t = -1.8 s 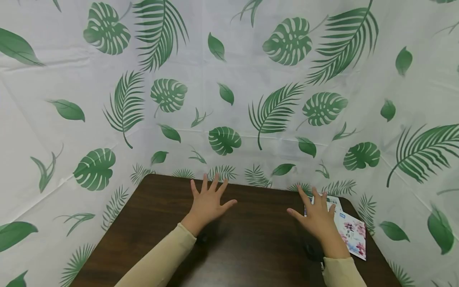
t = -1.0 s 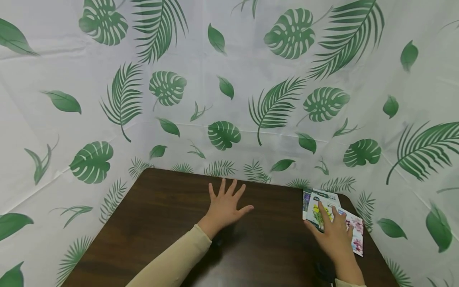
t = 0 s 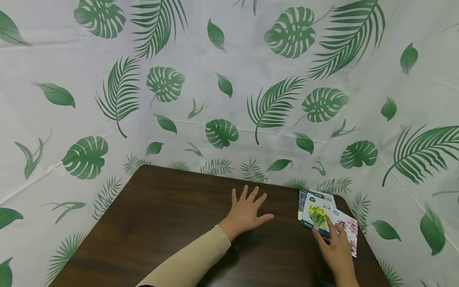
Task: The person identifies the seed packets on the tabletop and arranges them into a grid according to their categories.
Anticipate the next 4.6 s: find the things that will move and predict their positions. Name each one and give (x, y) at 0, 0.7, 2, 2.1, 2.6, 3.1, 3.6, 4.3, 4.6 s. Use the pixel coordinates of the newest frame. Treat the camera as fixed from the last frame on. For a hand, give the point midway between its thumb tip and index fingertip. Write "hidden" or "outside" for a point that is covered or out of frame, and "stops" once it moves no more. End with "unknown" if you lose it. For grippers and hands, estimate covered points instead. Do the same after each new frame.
yellow flower seed packet: (317, 214) (317, 214) (317, 214) (317, 214) (317, 214) (312, 220) (303, 225) (273, 226) (263, 222)
right hand: (324, 222) (331, 227) (330, 227) (330, 228) (330, 229) (329, 229) stops

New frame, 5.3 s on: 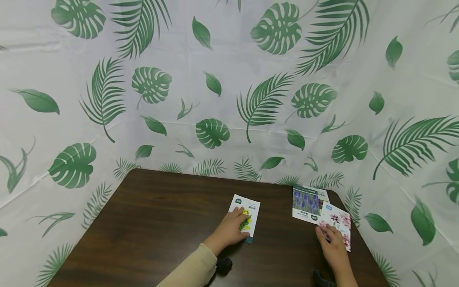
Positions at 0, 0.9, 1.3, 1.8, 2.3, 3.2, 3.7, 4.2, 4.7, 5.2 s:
yellow flower seed packet: (242, 218) (232, 213) (219, 205) (203, 199) (200, 197) (199, 193) stops
left hand: (251, 225) (241, 221) (229, 212) (212, 204) (208, 202) unknown
right hand: (321, 227) (320, 226) (319, 225) (321, 226) (323, 226) (318, 226) (318, 225) (309, 202) (304, 201) (296, 206)

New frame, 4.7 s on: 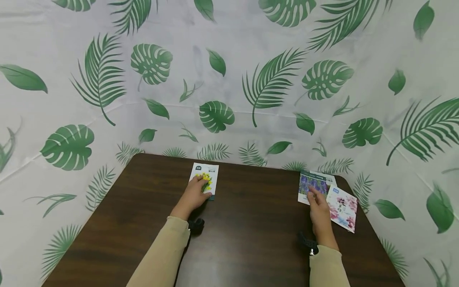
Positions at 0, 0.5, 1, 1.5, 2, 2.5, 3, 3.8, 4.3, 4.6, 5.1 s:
lavender seed packet: (313, 188) (313, 189) (311, 190) (307, 190) (302, 189) (299, 189) (285, 187) (272, 185) (256, 183) (251, 182) (248, 183)
right hand: (312, 189) (303, 193) (297, 197) (299, 198) (296, 199) (289, 200) (279, 200) (264, 199) (249, 196) (247, 196) (245, 196)

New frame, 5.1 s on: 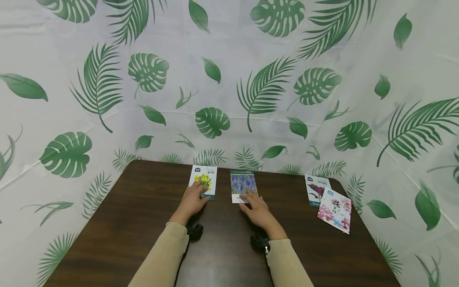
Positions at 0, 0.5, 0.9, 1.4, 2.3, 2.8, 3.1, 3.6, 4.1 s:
right hand: (241, 199) (242, 199) (242, 200) (242, 199) (296, 188) (303, 192) (304, 193) stops

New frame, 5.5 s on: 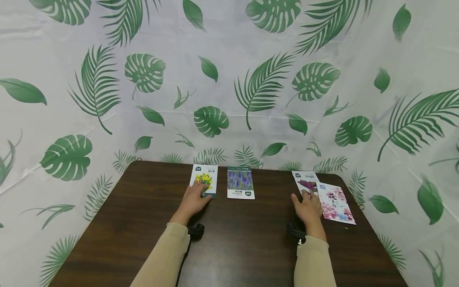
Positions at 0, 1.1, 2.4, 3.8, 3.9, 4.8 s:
magenta flower seed packet: (308, 187) (297, 189) (281, 196) (280, 207) (280, 207) (272, 218)
right hand: (299, 193) (296, 194) (276, 199) (274, 210) (274, 211) (265, 221)

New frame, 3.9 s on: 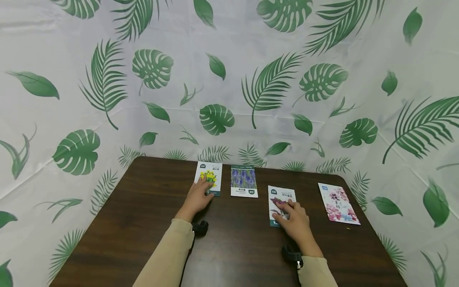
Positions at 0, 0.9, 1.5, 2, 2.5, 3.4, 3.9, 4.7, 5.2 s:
magenta flower seed packet: (283, 206) (276, 217) (264, 223) (253, 228) (242, 232) (211, 240) (204, 238) (203, 231) (202, 232)
right hand: (277, 210) (269, 219) (256, 225) (245, 231) (236, 237) (209, 242) (210, 242) (210, 239) (210, 238)

